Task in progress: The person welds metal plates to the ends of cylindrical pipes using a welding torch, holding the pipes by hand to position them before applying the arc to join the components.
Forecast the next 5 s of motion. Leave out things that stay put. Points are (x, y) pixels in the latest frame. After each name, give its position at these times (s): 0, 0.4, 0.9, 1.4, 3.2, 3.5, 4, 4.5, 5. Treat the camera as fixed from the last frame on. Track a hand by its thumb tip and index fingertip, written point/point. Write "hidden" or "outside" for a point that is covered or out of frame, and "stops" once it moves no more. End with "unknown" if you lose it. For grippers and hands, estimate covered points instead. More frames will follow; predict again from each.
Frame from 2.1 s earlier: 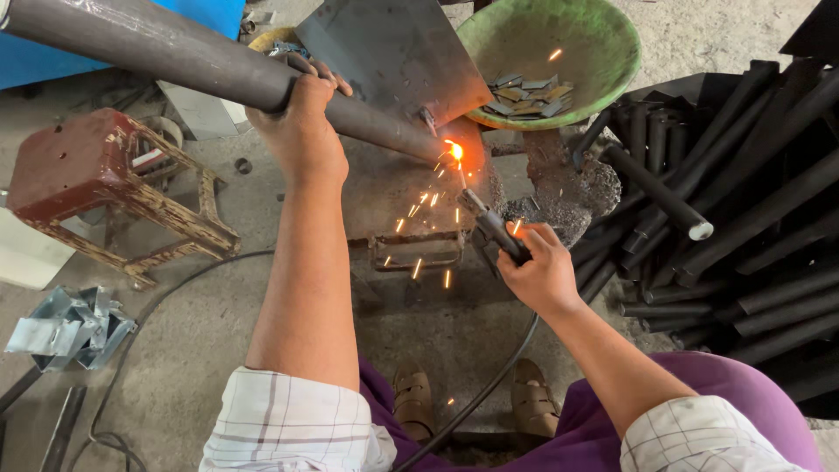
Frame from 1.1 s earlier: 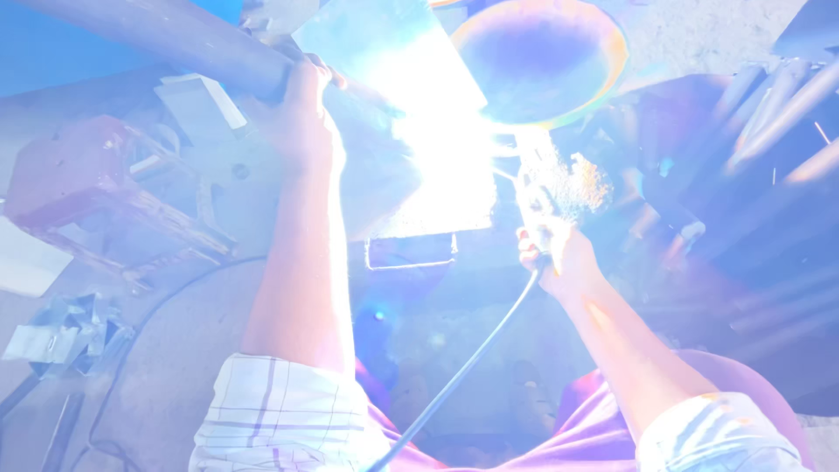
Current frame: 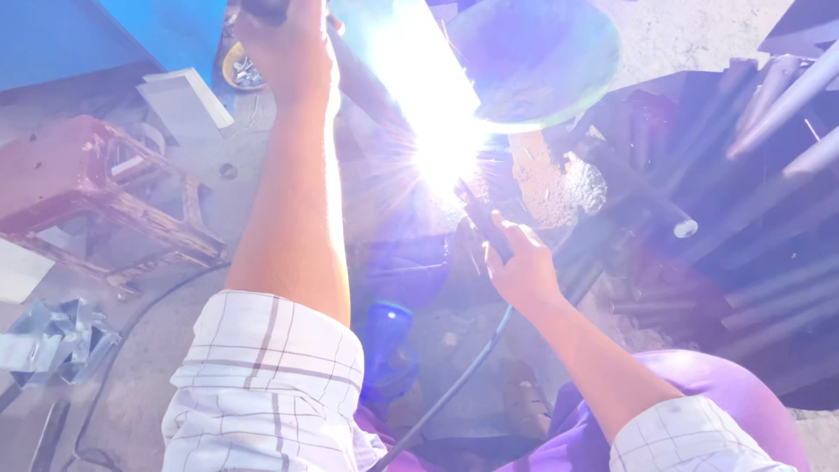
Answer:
welding electrode holder with cable: (486, 223) (485, 223) (487, 220) (485, 221) (490, 221) (490, 219) (540, 187) (538, 171) (511, 134)
steel pipe with metal plate: (357, 76) (355, 73) (359, 69) (361, 75) hidden (365, 88) (313, 144) (417, 254) (440, 223)
right hand: (488, 246)/(495, 212) (489, 249)/(496, 212) (489, 238)/(497, 204) (490, 250)/(497, 216) (492, 248)/(503, 214) (491, 244)/(504, 211) (539, 187)/(544, 163) (518, 220)/(561, 156) (506, 183)/(527, 119)

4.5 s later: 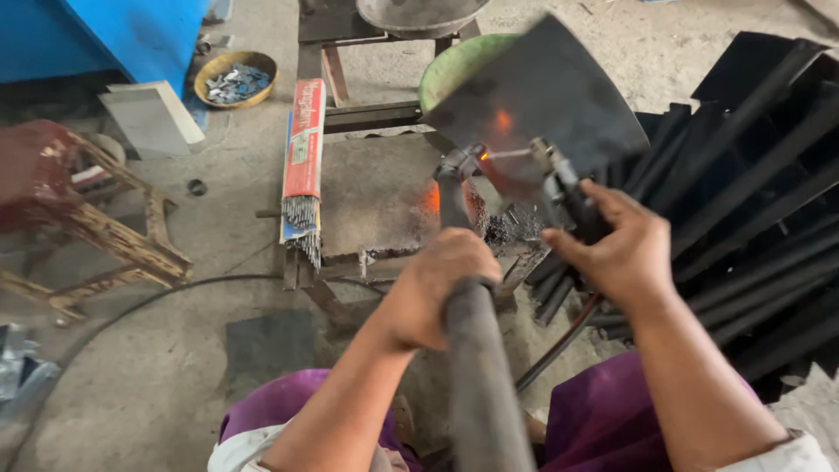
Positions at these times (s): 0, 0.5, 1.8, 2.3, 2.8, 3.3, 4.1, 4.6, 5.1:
welding electrode holder with cable: (568, 193) (542, 156) (531, 165) (539, 165) (524, 161) (523, 157) (528, 158) stops
steel pipe with metal plate: (465, 262) (482, 234) (500, 233) (506, 236) (491, 239) stops
left hand: (494, 330)/(497, 285) (506, 349)/(528, 313) (508, 351)/(538, 335) (510, 350)/(538, 338) (501, 374)/(536, 340) (506, 362)/(529, 338) (501, 372)/(528, 338) (499, 374)/(530, 337) (508, 364)/(537, 338)
right hand: (547, 238)/(588, 182) (534, 202)/(558, 144) (529, 207)/(545, 148) (534, 205)/(540, 158) (518, 205)/(538, 148) (519, 202)/(537, 145) (524, 204)/(546, 151) (524, 202)/(545, 150) (535, 195)/(534, 164)

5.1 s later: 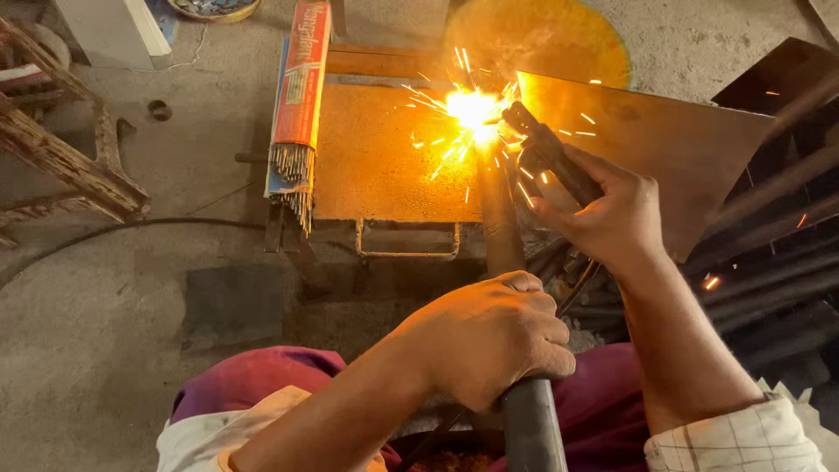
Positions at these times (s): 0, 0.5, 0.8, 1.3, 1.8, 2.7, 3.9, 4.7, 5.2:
welding electrode holder with cable: (551, 155) (549, 160) (549, 162) (548, 164) (550, 167) (548, 169) (550, 171) stops
right hand: (546, 202)/(553, 166) (532, 213)/(564, 151) (534, 212)/(566, 156) (532, 212)/(565, 157) (531, 211)/(562, 155) (532, 214)/(560, 159) (533, 213)/(568, 165) (538, 214)/(543, 175) (533, 215)/(571, 170)

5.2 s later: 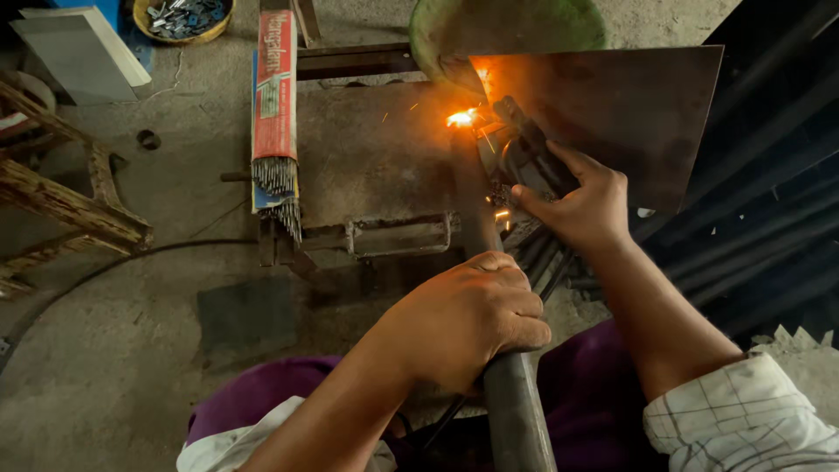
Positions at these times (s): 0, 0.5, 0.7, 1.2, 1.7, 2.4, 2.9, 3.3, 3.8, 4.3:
welding electrode holder with cable: (535, 148) (538, 160) (533, 155) (533, 154) (533, 156) (540, 162) (570, 141) (778, 232) outside outside
steel pipe with metal plate: (482, 239) (484, 239) (482, 239) (480, 238) (478, 237) (481, 239) (480, 239) (500, 230) (543, 110) hidden
left hand: (511, 374)/(534, 352) (499, 379)/(539, 355) (501, 381)/(537, 355) (512, 383)/(539, 357) (504, 381)/(536, 356) (504, 386)/(538, 363) (508, 385)/(528, 361) (535, 341)/(569, 308) (558, 101)/(565, 108) unknown
right hand: (519, 192)/(552, 141) (517, 196)/(528, 136) (517, 195)/(533, 146) (516, 198)/(543, 146) (518, 199)/(535, 147) (518, 195)/(527, 141) (552, 189)/(590, 139) (832, 252)/(772, 217) outside outside

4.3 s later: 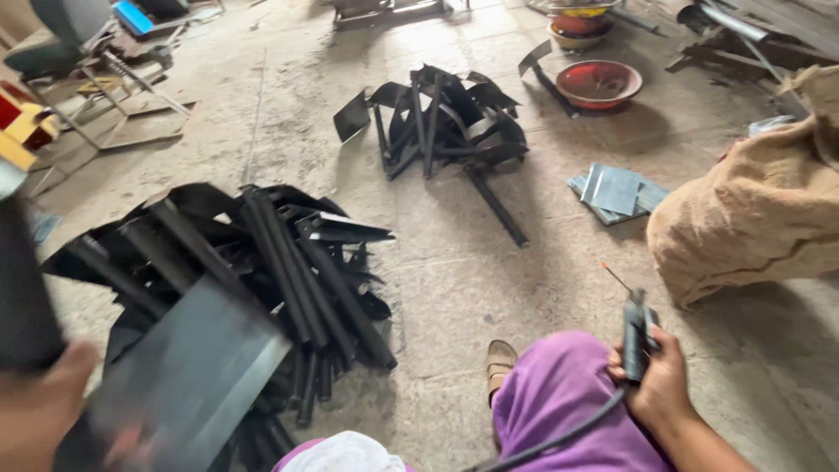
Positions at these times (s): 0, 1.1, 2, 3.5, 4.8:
welding electrode holder with cable: (636, 337) (590, 285) (413, 301) (419, 291) (292, 468)
steel pipe with metal plate: (199, 245) (199, 245) (240, 230) (160, 147) outside
right hand: (654, 327)/(626, 338) (602, 278)/(585, 279) (410, 288)/(410, 297) (415, 279)/(415, 290) (284, 463)/(283, 464)

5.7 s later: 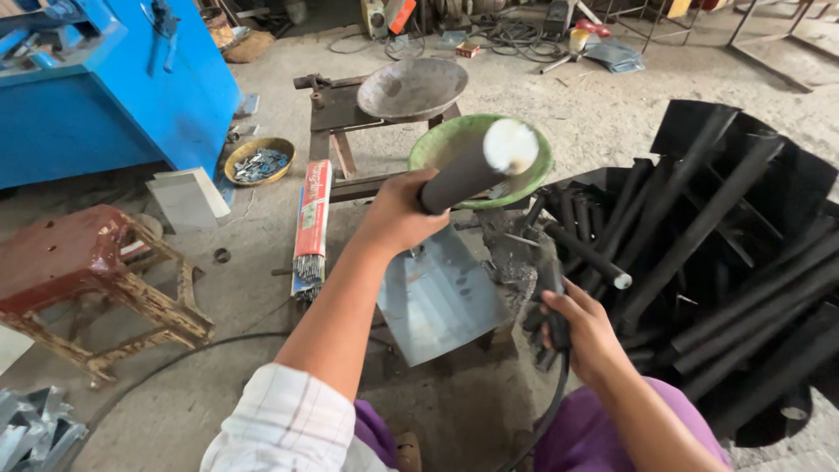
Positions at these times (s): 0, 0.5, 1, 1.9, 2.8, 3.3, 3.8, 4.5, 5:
welding electrode holder with cable: (552, 295) (465, 258) (454, 262) (435, 268) (438, 263) (441, 261) stops
steel pipe with metal plate: (446, 203) (413, 198) (403, 204) stops
left hand: (447, 213)/(448, 191) (419, 220)/(407, 181) (358, 281)/(344, 275) (340, 275)/(336, 282) (337, 279)/(329, 286) stops
right hand: (548, 295)/(543, 280) (434, 257)/(446, 253) (421, 270)/(437, 255) (425, 276)/(437, 258) (424, 278)/(434, 255) (428, 279)/(443, 257) (429, 279)/(444, 255) stops

